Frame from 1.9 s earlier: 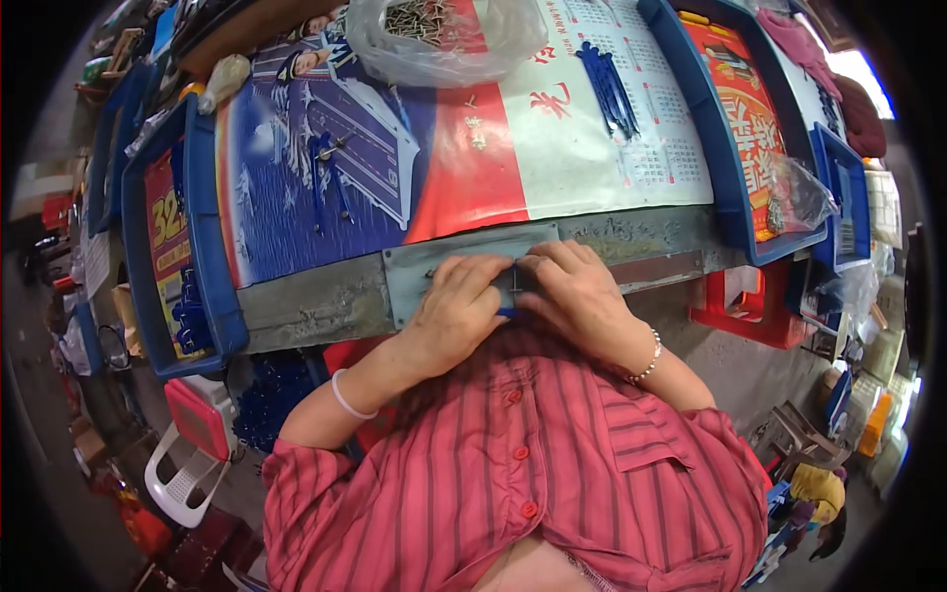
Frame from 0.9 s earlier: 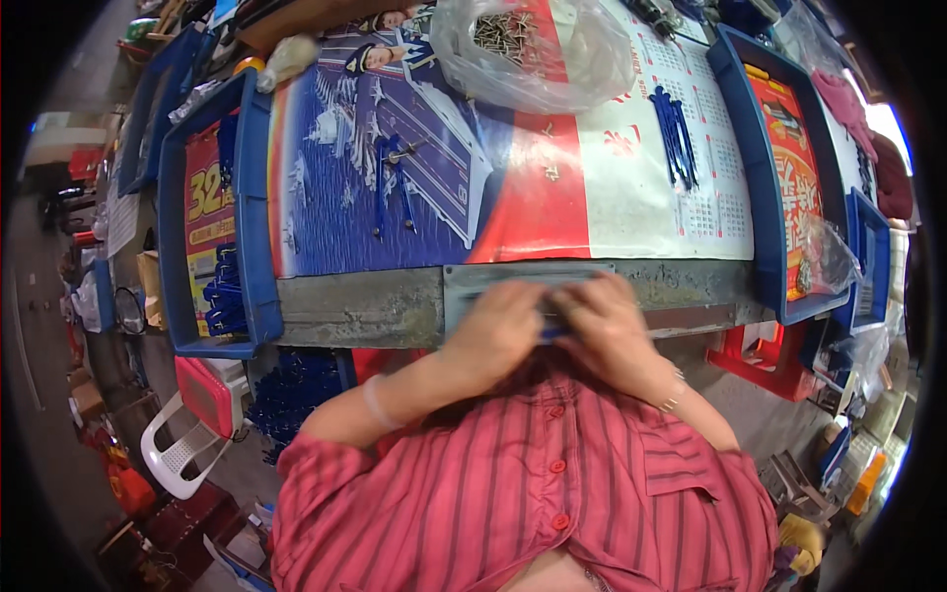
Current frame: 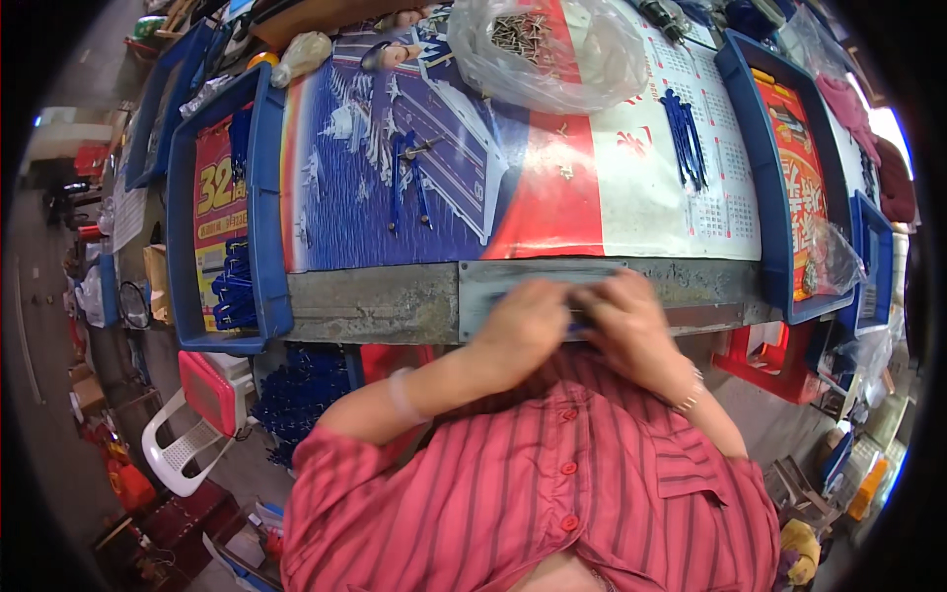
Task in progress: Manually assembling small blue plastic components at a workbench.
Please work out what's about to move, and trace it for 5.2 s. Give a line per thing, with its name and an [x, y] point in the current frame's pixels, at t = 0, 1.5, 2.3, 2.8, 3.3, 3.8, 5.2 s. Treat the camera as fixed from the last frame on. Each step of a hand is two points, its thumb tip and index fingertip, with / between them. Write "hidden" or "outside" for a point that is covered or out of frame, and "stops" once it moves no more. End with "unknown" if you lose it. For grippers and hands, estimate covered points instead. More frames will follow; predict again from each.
blue two-legged compass assembly: [574, 314] [475, 304] [525, 297] [504, 298] [492, 304] [517, 292] [560, 304]
left hand: [548, 335]/[547, 315] [483, 323]/[477, 311] [513, 309]/[512, 301] [507, 310]/[510, 298] [487, 314]/[489, 307] [508, 309]/[504, 298] [560, 331]/[564, 316]
right hand: [582, 334]/[572, 293] [517, 317]/[502, 291] [545, 311]/[537, 288] [542, 305]/[535, 287] [526, 311]/[510, 290] [536, 302]/[529, 273] [556, 267]/[565, 289]

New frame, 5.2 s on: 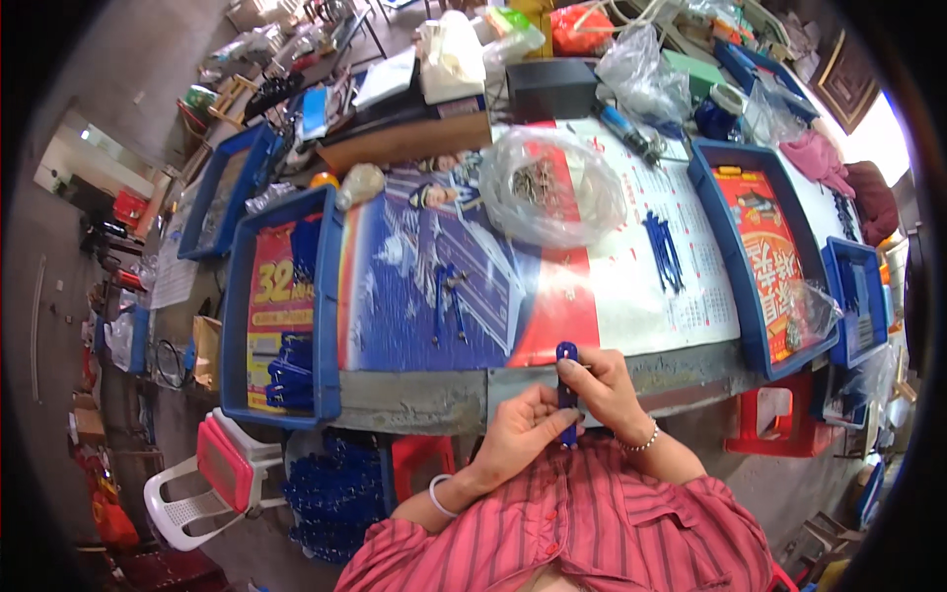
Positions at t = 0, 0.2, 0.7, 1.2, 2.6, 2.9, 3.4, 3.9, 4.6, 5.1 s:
blue two-legged compass assembly: [567, 394] [568, 395] [576, 385] [583, 395] [566, 389] [558, 404] [556, 387] [581, 391] [582, 392] [594, 402]
left hand: [568, 414]/[571, 403] [569, 417]/[571, 408] [575, 414]/[577, 404] [583, 422]/[581, 416] [565, 399]/[566, 388] [564, 396]/[567, 382] [556, 387]/[552, 373] [570, 392]/[577, 375] [577, 389]/[581, 366] [586, 408]/[592, 394]
right hand: [562, 366]/[570, 383] [562, 370]/[568, 380] [571, 382]/[575, 369] [576, 380]/[580, 388] [571, 418]/[561, 396] [588, 411]/[590, 395] [559, 416]/[570, 356] [580, 399]/[576, 397] [580, 408]/[579, 395] [608, 362]/[635, 311]

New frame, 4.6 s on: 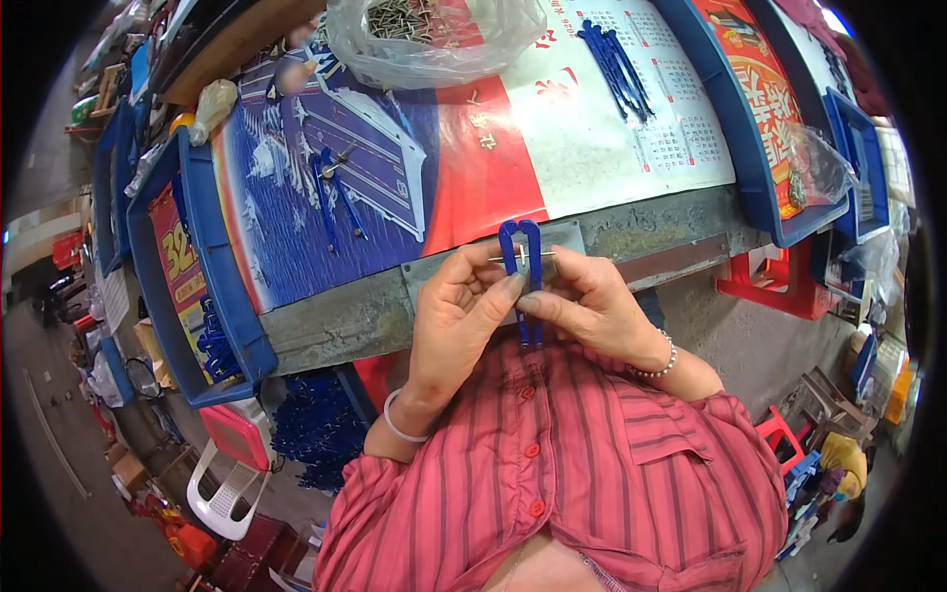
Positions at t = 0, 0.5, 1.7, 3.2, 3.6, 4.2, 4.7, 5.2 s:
blue two-legged compass assembly: [525, 281] [541, 303] [526, 312] [488, 279] [563, 279] [489, 277] [526, 303] [548, 300]
left hand: [514, 282]/[516, 245] [531, 310]/[537, 287] [520, 298]/[520, 254] [470, 302]/[465, 265] [527, 298]/[524, 283] [490, 294]/[483, 266] [531, 325]/[521, 318] [557, 329]/[560, 305]
right hand: [526, 304]/[524, 283] [552, 237]/[582, 155] [524, 263]/[520, 229] [508, 291]/[495, 261] [566, 293]/[557, 266] [522, 297]/[518, 262] [525, 285]/[536, 287] [533, 278]/[553, 282]

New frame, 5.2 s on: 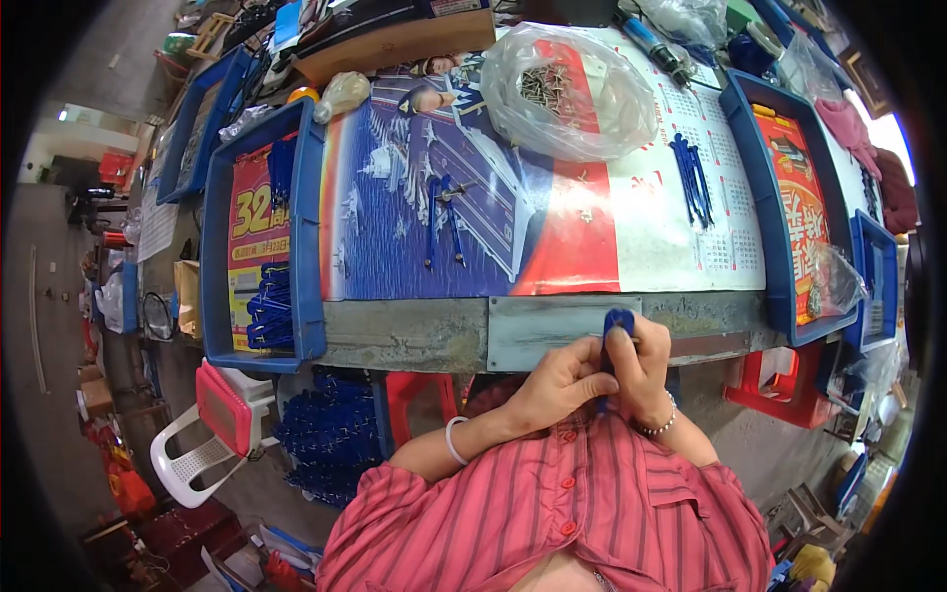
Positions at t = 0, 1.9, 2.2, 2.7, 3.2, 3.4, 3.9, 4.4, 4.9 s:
blue two-legged compass assembly: [611, 352] [580, 337] [583, 335] [575, 335] [537, 337] [540, 347] [582, 354] [597, 352] [604, 354]
left hand: [611, 379]/[616, 361] [565, 346]/[568, 321] [565, 349]/[572, 325] [551, 348]/[559, 324] [531, 354]/[532, 336] [537, 358]/[534, 336] [581, 375]/[584, 366] [592, 384]/[603, 367] [603, 384]/[607, 372]
right hand: [609, 329]/[619, 338] [605, 354]/[604, 323] [598, 351]/[595, 321] [583, 348]/[582, 325] [568, 349]/[561, 329] [567, 344]/[559, 328] [606, 325]/[593, 307] [590, 351]/[586, 324] [600, 334]/[605, 334]

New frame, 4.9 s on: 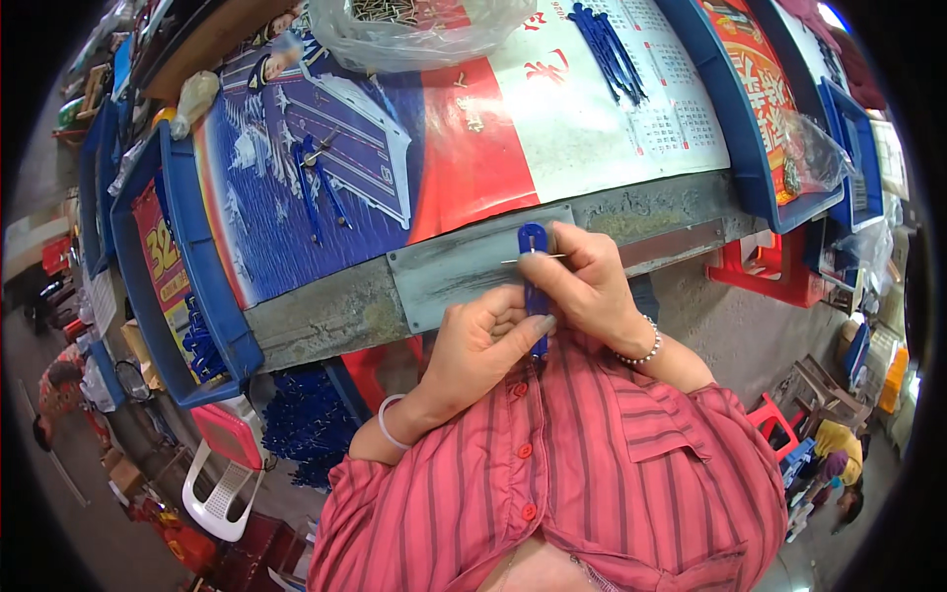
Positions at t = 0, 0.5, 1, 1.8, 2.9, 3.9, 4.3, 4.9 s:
blue two-legged compass assembly: [536, 289] [541, 282] [541, 285] [545, 287] [540, 287] [543, 231] [526, 237] [430, 274]
left hand: [543, 325]/[547, 307] [549, 316]/[553, 303] [548, 318]/[551, 308] [549, 322]/[549, 308] [537, 295]/[531, 283] [543, 224]/[542, 205] [517, 230]/[517, 205] [394, 285]/[396, 249]
right hand: [524, 266]/[532, 263] [525, 267]/[533, 259] [533, 271]/[531, 252] [537, 258]/[531, 256] [549, 295]/[529, 259] [555, 238]/[532, 206] [537, 244]/[518, 217] [426, 292]/[404, 251]

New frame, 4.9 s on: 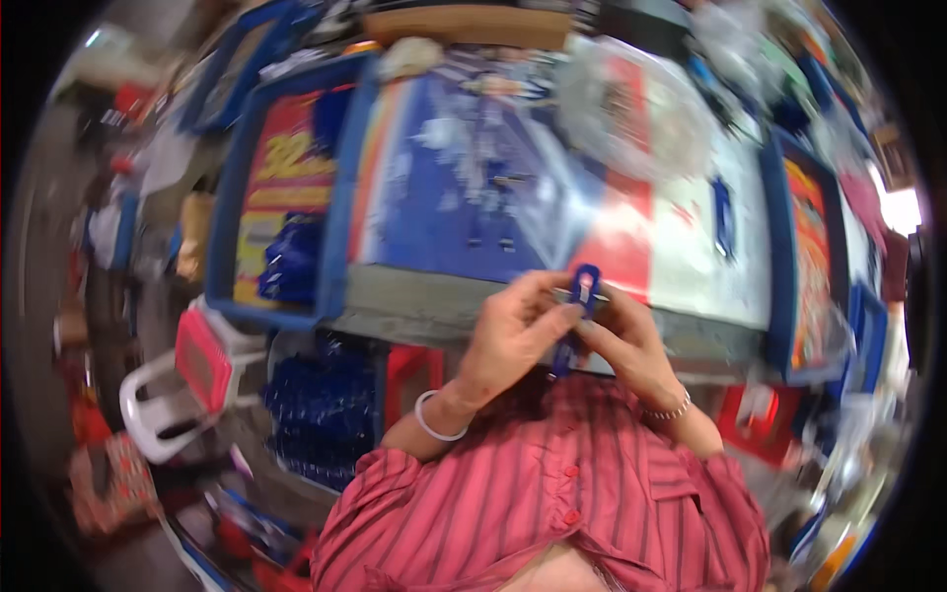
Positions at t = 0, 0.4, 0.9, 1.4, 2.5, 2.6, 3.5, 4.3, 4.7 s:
blue two-legged compass assembly: [574, 317] [398, 325] [289, 277] [301, 279] hidden hidden hidden hidden hidden
blue compass leg with metal screw: [475, 204] [475, 204] [475, 204] [475, 204] [495, 179] [493, 174] [483, 256] [531, 316] [602, 314]
plain blue compass leg: hidden hidden hidden hidden hidden hidden hidden [753, 260] [690, 339]
left hand: [574, 308]/[579, 285] [356, 286]/[366, 285] [254, 258]/[258, 258] [266, 272]/[257, 268] [490, 197]/[481, 170] [485, 191]/[479, 166] [493, 251]/[490, 233] [546, 299]/[567, 304] [628, 304]/[639, 301]
right hand: [583, 326]/[575, 290] [506, 345]/[498, 326] [511, 367]/[510, 358] [521, 388]/[523, 377] [683, 438]/[685, 434] [679, 439]/[680, 435] [703, 454]/[711, 449] [756, 257]/[758, 238] [695, 322]/[686, 311]

